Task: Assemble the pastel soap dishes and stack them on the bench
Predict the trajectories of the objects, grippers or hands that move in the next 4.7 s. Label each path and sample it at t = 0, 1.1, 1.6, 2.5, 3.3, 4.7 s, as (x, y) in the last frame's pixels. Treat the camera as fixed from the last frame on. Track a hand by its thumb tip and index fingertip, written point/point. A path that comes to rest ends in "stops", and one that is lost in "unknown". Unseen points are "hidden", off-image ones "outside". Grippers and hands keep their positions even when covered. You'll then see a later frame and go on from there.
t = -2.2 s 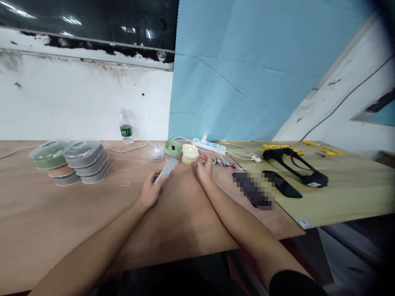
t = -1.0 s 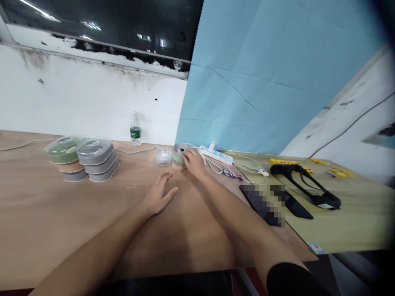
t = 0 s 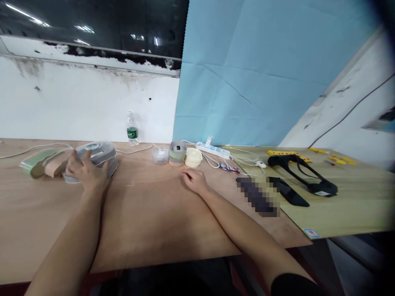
grey soap dish shell: (95, 155) (170, 179) (167, 179) (167, 178) stops
clear soap dish lid: (94, 150) (170, 173) (168, 174) (167, 173) (167, 171) (158, 139)
left hand: (109, 160)/(92, 150) (167, 187)/(165, 170) (165, 186)/(163, 172) (164, 184)/(163, 172) (163, 180)/(162, 171) (154, 152)/(152, 151)
right hand: (185, 174)/(181, 173) (177, 183)/(178, 168) (175, 186)/(177, 168) (175, 185)/(176, 167) (177, 180)/(177, 167) (188, 166)/(184, 167)

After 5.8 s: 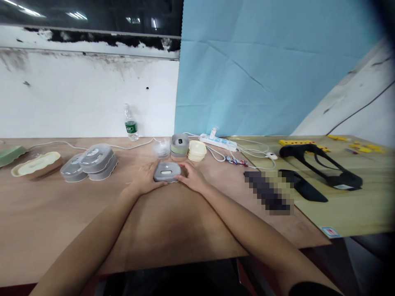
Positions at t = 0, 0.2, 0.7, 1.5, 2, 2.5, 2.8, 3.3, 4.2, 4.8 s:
grey soap dish shell: (167, 172) (166, 169) (170, 164) (157, 156) (159, 157) (164, 158) (162, 149) (177, 138) stops
grey soap dish shell: (97, 160) (97, 160) (97, 160) (97, 160) (97, 160) (97, 160) (97, 160) (97, 157) (100, 156) (161, 172)
clear soap dish lid: (95, 155) (95, 155) (95, 155) (95, 155) (95, 155) (95, 155) (95, 155) (97, 152) (99, 151) (160, 166)
cream soap dish tray: hidden hidden (183, 172) (199, 143) (197, 142) stops
left hand: (166, 183)/(160, 159) (166, 180)/(158, 158) (169, 176)/(158, 156) (154, 164)/(156, 165) (156, 164)/(159, 167) unknown
right hand: (176, 176)/(177, 164) (178, 170)/(180, 163) (190, 164)/(191, 167) (209, 154)/(205, 153) (205, 152)/(201, 151) (169, 177)/(163, 170) (174, 168)/(167, 165) (181, 141)/(176, 139) (180, 145)/(177, 140) (171, 181)/(173, 159)

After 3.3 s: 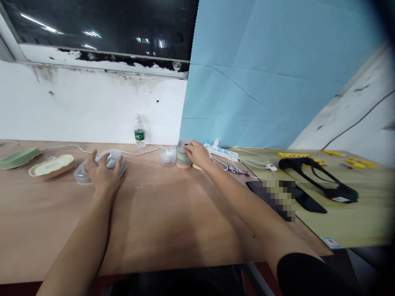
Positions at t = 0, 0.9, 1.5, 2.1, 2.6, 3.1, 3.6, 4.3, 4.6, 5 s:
grey soap dish shell: (110, 161) (112, 160) (169, 178) (168, 184) (168, 183) (170, 180) (170, 174) (156, 163) (160, 166) (160, 164)
clear soap dish lid: (110, 157) (111, 156) (169, 172) (159, 155) (169, 152) stops
cream soap dish tray: hidden hidden hidden hidden hidden hidden hidden (193, 163) (211, 149) (204, 152)
left hand: (120, 160)/(112, 156) (121, 164)/(110, 156) (167, 184)/(166, 170) (146, 156)/(146, 150) (164, 149)/(160, 154) (169, 185)/(164, 169) (168, 182)/(163, 168) (155, 167)/(158, 170) (160, 171)/(161, 169) (159, 170)/(159, 168)
right hand: (187, 150)/(183, 148) (186, 154)/(183, 149) (178, 187)/(180, 167) (177, 190)/(181, 167) (177, 190)/(178, 172) (175, 188)/(176, 171) (183, 177)/(183, 167) (206, 162)/(208, 161) (217, 160)/(224, 157) (211, 157)/(215, 157)

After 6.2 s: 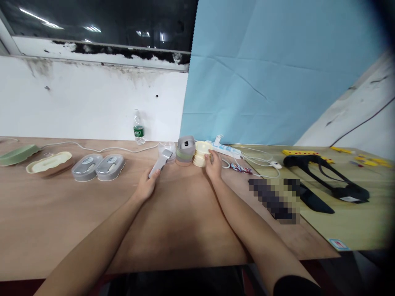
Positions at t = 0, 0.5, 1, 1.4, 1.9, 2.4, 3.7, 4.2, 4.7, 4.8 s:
grey soap dish shell: (160, 163) (166, 165) (185, 139) (183, 143) (186, 141) stops
grey soap dish shell: (110, 169) (110, 169) (110, 169) (110, 169) (115, 164) (170, 184) stops
clear soap dish lid: (110, 164) (110, 164) (110, 164) (110, 164) (115, 160) (171, 178) (148, 143) (158, 145) (166, 147) (168, 148)
right hand: (207, 155)/(208, 150) (168, 187)/(163, 178) (187, 142)/(180, 142) (182, 147)/(177, 145) (179, 184)/(174, 184) (175, 192)/(175, 170) (177, 185)/(175, 176) (177, 185)/(175, 177) (176, 188)/(175, 177) (176, 192)/(175, 177)

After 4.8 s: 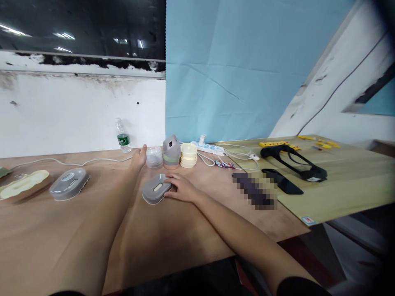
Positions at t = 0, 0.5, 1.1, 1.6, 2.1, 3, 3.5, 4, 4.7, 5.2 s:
grey soap dish shell: (157, 189) (160, 187) (163, 182) (164, 185) (154, 179) (155, 178) (155, 177) (163, 158) (168, 140) (168, 141)
cream soap dish tray: hidden hidden hidden (169, 185) (203, 145) (189, 150) stops
left hand: (146, 145)/(146, 150) (159, 180)/(149, 168) (160, 182)/(159, 176) (159, 179)/(165, 181) (149, 176)/(154, 178) (147, 176)/(155, 178) (145, 175)/(160, 176) (144, 176)/(151, 174) (155, 182)/(157, 178) (161, 191)/(162, 190)
right hand: (165, 197)/(163, 182) (165, 194)/(164, 177) (174, 176)/(171, 167) (180, 173)/(177, 172) (207, 157)/(214, 150) (187, 157)/(188, 153) (162, 197)/(159, 192) (172, 172)/(167, 168) (172, 143)/(167, 144) (169, 182)/(163, 183)

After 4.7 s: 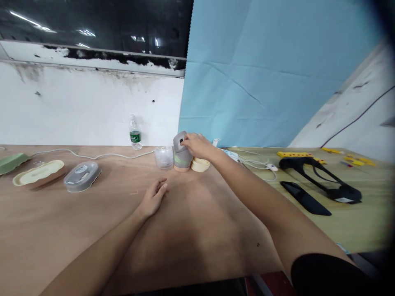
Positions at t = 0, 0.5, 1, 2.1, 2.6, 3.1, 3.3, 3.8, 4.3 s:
grey soap dish shell: (82, 178) (82, 178) (82, 178) (82, 178) (82, 178) (85, 172) (119, 170) (163, 198) (162, 200)
clear soap dish lid: (81, 172) (81, 172) (81, 172) (81, 172) (81, 172) (86, 167) (119, 165) (163, 189) (165, 186)
left hand: (167, 184)/(167, 180) (171, 194)/(173, 193) (174, 195)/(174, 195) (167, 199)/(168, 194) (165, 199)/(166, 191) (99, 172)/(87, 167) (124, 177)/(119, 169) (160, 197)/(162, 182) (149, 178)/(151, 172)
right hand: (187, 145)/(181, 145) (180, 185)/(174, 185) (188, 182)/(184, 182) (189, 187)/(187, 186) (189, 187)/(187, 185) (189, 187)/(188, 185) (188, 188)/(187, 185) (176, 195)/(174, 180) (174, 206)/(171, 186)

